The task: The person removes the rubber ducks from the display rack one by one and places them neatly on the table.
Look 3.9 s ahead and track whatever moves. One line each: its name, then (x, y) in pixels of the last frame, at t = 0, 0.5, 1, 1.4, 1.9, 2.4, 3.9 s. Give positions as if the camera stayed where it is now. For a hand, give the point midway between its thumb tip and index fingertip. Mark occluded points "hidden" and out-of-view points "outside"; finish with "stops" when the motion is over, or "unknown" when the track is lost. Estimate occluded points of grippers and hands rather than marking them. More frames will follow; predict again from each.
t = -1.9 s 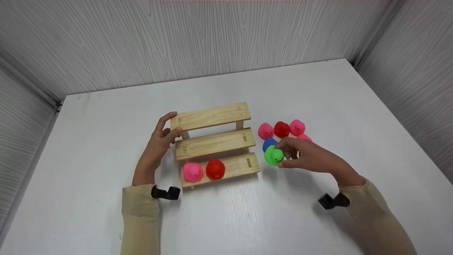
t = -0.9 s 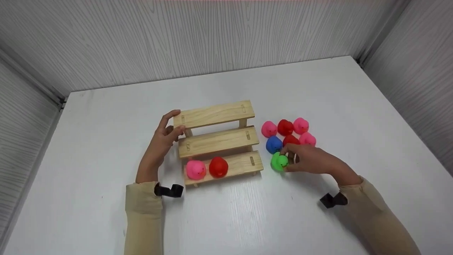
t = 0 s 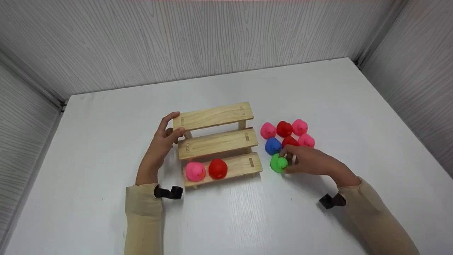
red rubber duck: (218, 169) (218, 169) (218, 169) (218, 169) (218, 169) (218, 170) (264, 156)
right hand: (280, 163) (277, 155) (252, 156) (235, 160) (221, 167) (215, 168) (263, 158)

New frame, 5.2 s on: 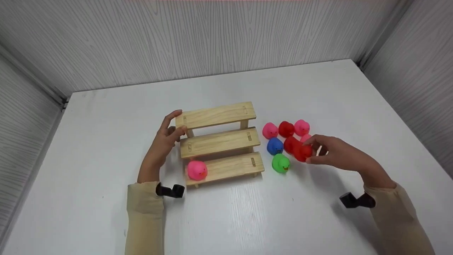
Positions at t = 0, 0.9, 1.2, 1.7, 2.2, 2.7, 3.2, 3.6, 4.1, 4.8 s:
red rubber duck: (302, 152) (300, 159) stops
right hand: (302, 152) (300, 160) (299, 161) (300, 162) (299, 161) (302, 155) (292, 153) (279, 154) (255, 155) (221, 160)

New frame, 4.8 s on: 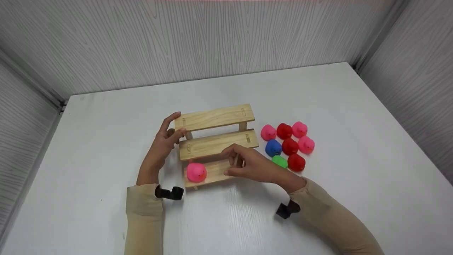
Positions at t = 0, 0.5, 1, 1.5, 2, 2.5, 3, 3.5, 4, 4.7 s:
pink rubber duck: (196, 172) (196, 172) (196, 172) (196, 172) (198, 173) (212, 167) (239, 163) (264, 158) (288, 154) (312, 152)
right hand: (220, 162) (207, 166) (199, 169) (196, 170) (198, 170) (212, 166) (238, 163) (266, 159) (288, 154) (313, 152)

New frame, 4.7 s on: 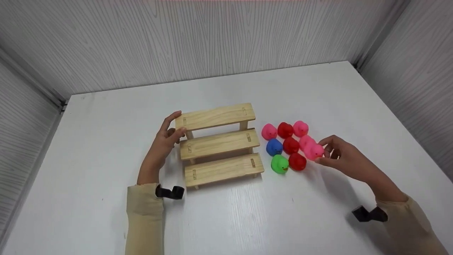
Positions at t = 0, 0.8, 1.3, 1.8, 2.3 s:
pink rubber duck: (314, 151) (316, 159) stops

